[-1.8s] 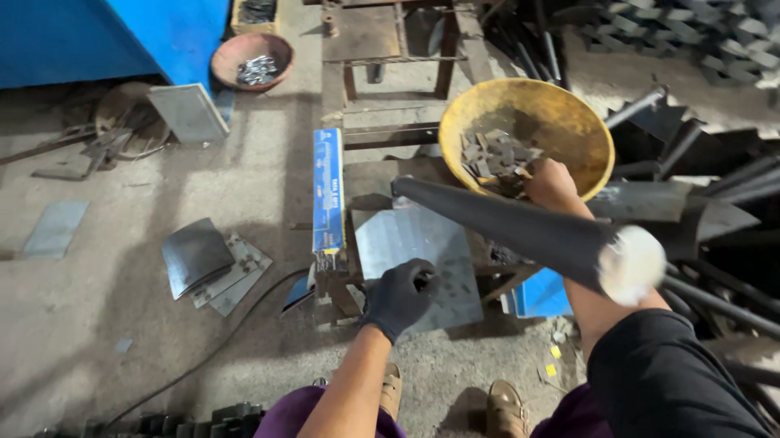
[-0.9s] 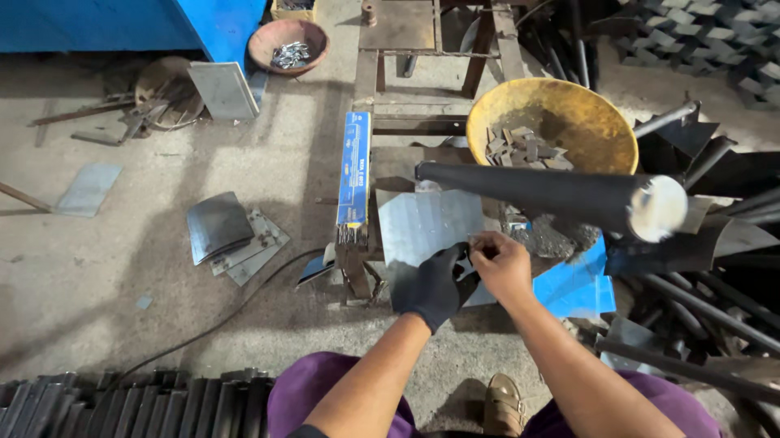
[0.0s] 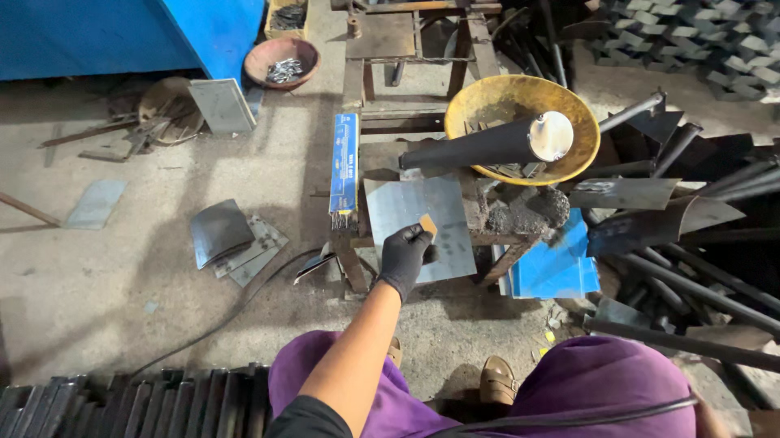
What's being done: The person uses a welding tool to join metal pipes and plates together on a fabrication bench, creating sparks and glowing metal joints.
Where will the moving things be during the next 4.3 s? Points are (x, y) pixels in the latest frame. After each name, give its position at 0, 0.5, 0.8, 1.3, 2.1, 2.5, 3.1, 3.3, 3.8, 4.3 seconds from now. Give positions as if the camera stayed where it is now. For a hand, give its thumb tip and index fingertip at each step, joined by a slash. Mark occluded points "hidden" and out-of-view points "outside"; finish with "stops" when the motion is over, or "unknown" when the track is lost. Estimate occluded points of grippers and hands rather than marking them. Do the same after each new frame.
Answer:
small flat metal tab: (428, 225) (417, 182) (410, 181) hidden hidden hidden hidden hidden (412, 192) (410, 183)
welding electrode holder with rod: hidden hidden (669, 210) (558, 229) (513, 223) (506, 221) (504, 217) (505, 218) (499, 217) (499, 215)
left hand: (429, 233)/(433, 232) (418, 190)/(413, 188) (415, 189)/(410, 190) (410, 190)/(407, 190) (417, 194)/(410, 192) (413, 189)/(410, 189) (414, 191)/(411, 191) (411, 192)/(408, 191) (413, 189)/(405, 184) (412, 189)/(406, 191)
right hand: (664, 362)/(680, 370) (702, 282)/(698, 288) (722, 207)/(674, 198) (562, 218)/(551, 228) (504, 220)/(508, 225) (496, 220)/(500, 226) (492, 220)/(495, 224) (491, 220)/(495, 226) (484, 223)/(490, 224) (479, 225)/(490, 220)

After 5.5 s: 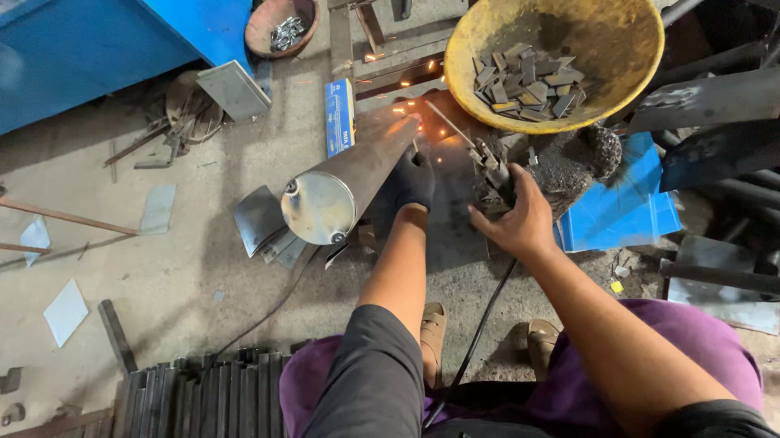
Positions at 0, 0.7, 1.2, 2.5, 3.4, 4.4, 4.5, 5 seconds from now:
welding electrode holder with rod: (495, 178) (505, 175) (534, 162) (510, 189) (507, 191) (539, 181) stops
left hand: (420, 152)/(414, 150) (420, 151)/(419, 150) (416, 149)/(416, 149) (422, 156)/(413, 149) (418, 150)/(413, 148) (421, 154)/(385, 138) stops
right hand: (474, 210)/(513, 167) (473, 206)/(504, 178) (520, 166)/(528, 173) (505, 176)/(500, 193) (509, 175)/(500, 188) (549, 164)/(520, 170) (539, 160)/(522, 174) (540, 159)/(528, 176)

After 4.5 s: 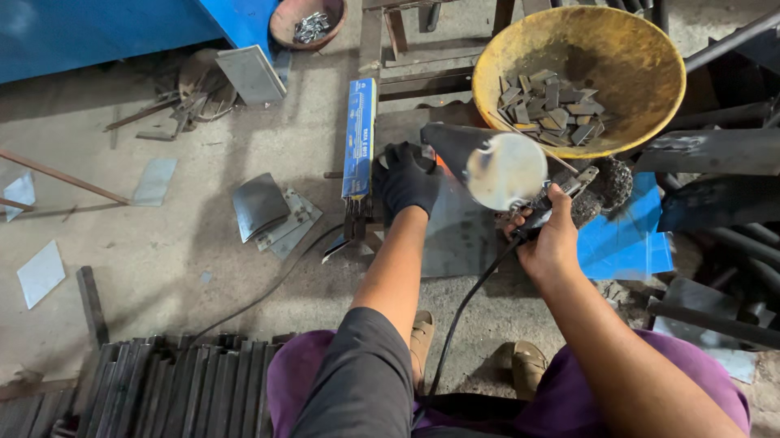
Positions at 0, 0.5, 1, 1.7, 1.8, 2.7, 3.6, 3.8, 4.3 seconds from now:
dark steel pipe with capped end: (463, 150) (463, 150) (447, 147) (380, 158) (380, 157) (381, 170) stops
curved steel plate: (451, 221) (451, 221) (439, 226) (433, 220) (433, 220) (427, 224) stops
welding electrode holder with rod: (552, 204) (553, 202) (558, 184) (505, 180) (503, 181) (505, 187) (499, 187) stops
left hand: (438, 163)/(405, 142) (439, 168)/(407, 147) (446, 166)/(456, 127) (413, 168)/(424, 138) (408, 170)/(427, 140) (426, 175)/(433, 125) (413, 177)/(409, 134) (419, 179)/(418, 138) (409, 176)/(390, 137)
right hand: (554, 187)/(536, 197) (556, 186)/(541, 200) (540, 187)/(550, 189) (472, 214)/(518, 172) (471, 215)/(517, 174) (473, 219)/(512, 183) stops

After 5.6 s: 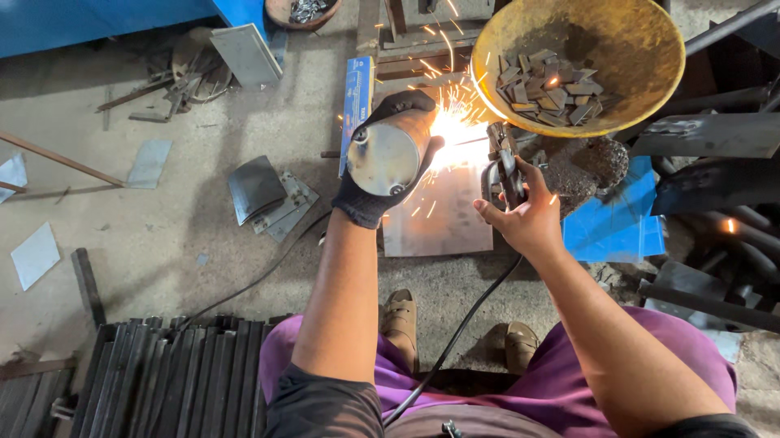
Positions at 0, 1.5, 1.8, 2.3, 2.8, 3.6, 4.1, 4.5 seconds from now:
dark steel pipe with capped end: (402, 134) (404, 133) (404, 133) (410, 130) (493, 109) (538, 70) stops
curved steel plate: (439, 197) (440, 196) (440, 197) (441, 196) (438, 188) (447, 181) (440, 175) (440, 175)
small flat metal tab: hidden hidden hidden hidden (437, 126) (412, 129) stops
welding electrode holder with rod: (506, 167) (508, 166) (506, 166) (522, 160) (505, 171) (420, 195) (421, 190) (422, 188)
left hand: (443, 142)/(425, 101) (443, 142)/(423, 105) (445, 144)/(427, 103) (447, 141)/(431, 98) (391, 190)/(377, 178) (415, 212)/(412, 220) (412, 207)/(408, 208) (411, 208)/(407, 210)
right hand: (476, 205)/(515, 161) (480, 203)/(515, 162) (479, 203)/(514, 163) (490, 187)/(530, 147) (505, 202)/(521, 157) (437, 217)/(429, 193) (437, 212)/(430, 187) (437, 210)/(433, 186)

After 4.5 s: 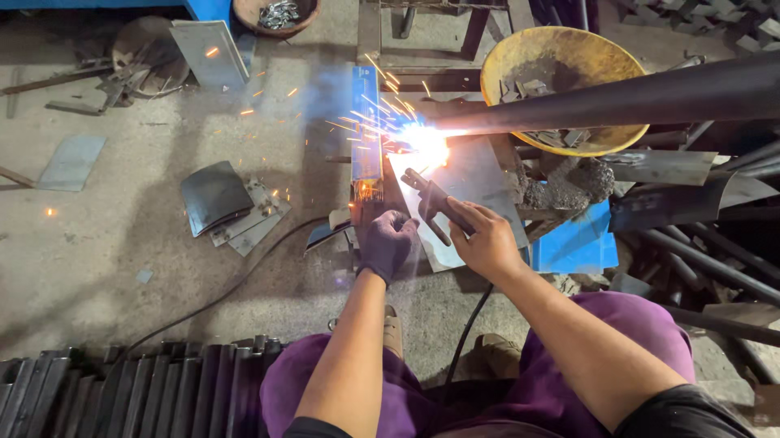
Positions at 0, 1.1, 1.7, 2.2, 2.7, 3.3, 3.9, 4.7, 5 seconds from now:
dark steel pipe with capped end: (609, 102) (609, 102) (609, 102) (609, 102) (609, 102) (609, 102) (609, 102) (586, 85) outside
curved steel plate: (461, 189) (461, 189) (461, 189) (461, 189) (461, 189) (461, 189) (461, 189) (467, 203) (485, 200)
small flat metal tab: (439, 141) (439, 141) (439, 141) (439, 141) (439, 141) (439, 141) (439, 141) (426, 170) (420, 182)
welding electrode holder with rod: (439, 201) (439, 200) (435, 203) (437, 201) (438, 200) (437, 209) (441, 202) (651, 177) (724, 169)
left hand: (415, 220)/(407, 222) (412, 217)/(407, 218) (394, 219)/(397, 216) (324, 193)/(329, 185) (320, 193)/(325, 181) (317, 195)/(318, 184) (311, 196)/(318, 185) (551, 114)/(563, 76) (505, 26)/(492, 15)
right hand: (452, 223)/(450, 199) (454, 225)/(453, 199) (452, 227)/(449, 201) (452, 225)/(450, 201) (452, 226)/(450, 200) (453, 232)/(452, 207) (456, 223)/(452, 201) (668, 177)/(647, 175) (713, 183)/(735, 161)

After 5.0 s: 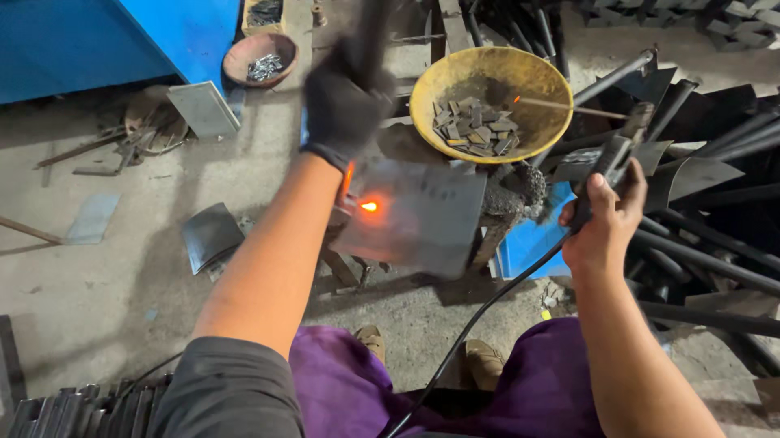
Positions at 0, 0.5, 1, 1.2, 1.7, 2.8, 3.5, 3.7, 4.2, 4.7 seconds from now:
dark steel pipe with capped end: (366, 55) (217, 164) (233, 221) (233, 222) (236, 223) (244, 220) (236, 222) stops
curved steel plate: (412, 217) (401, 105) (357, 111) (359, 112) (357, 118) (359, 120) (379, 120) (381, 122) (369, 128) (367, 130)
small flat metal tab: (349, 207) (399, 175) (392, 173) (396, 175) hidden (397, 176) hidden hidden hidden hidden
welding electrode holder with rod: (609, 164) (480, 204) (431, 204) (430, 206) (434, 211) (443, 213) (439, 218) stops
left hand: (381, 72)/(369, 65) (241, 148)/(220, 147) (231, 210)/(216, 206) (234, 215)/(219, 211) (231, 219)/(221, 212) stops
right hand: (597, 179)/(623, 156) (457, 252)/(499, 192) (417, 247)/(443, 193) (417, 249)/(444, 197) (415, 251)/(447, 205) stops

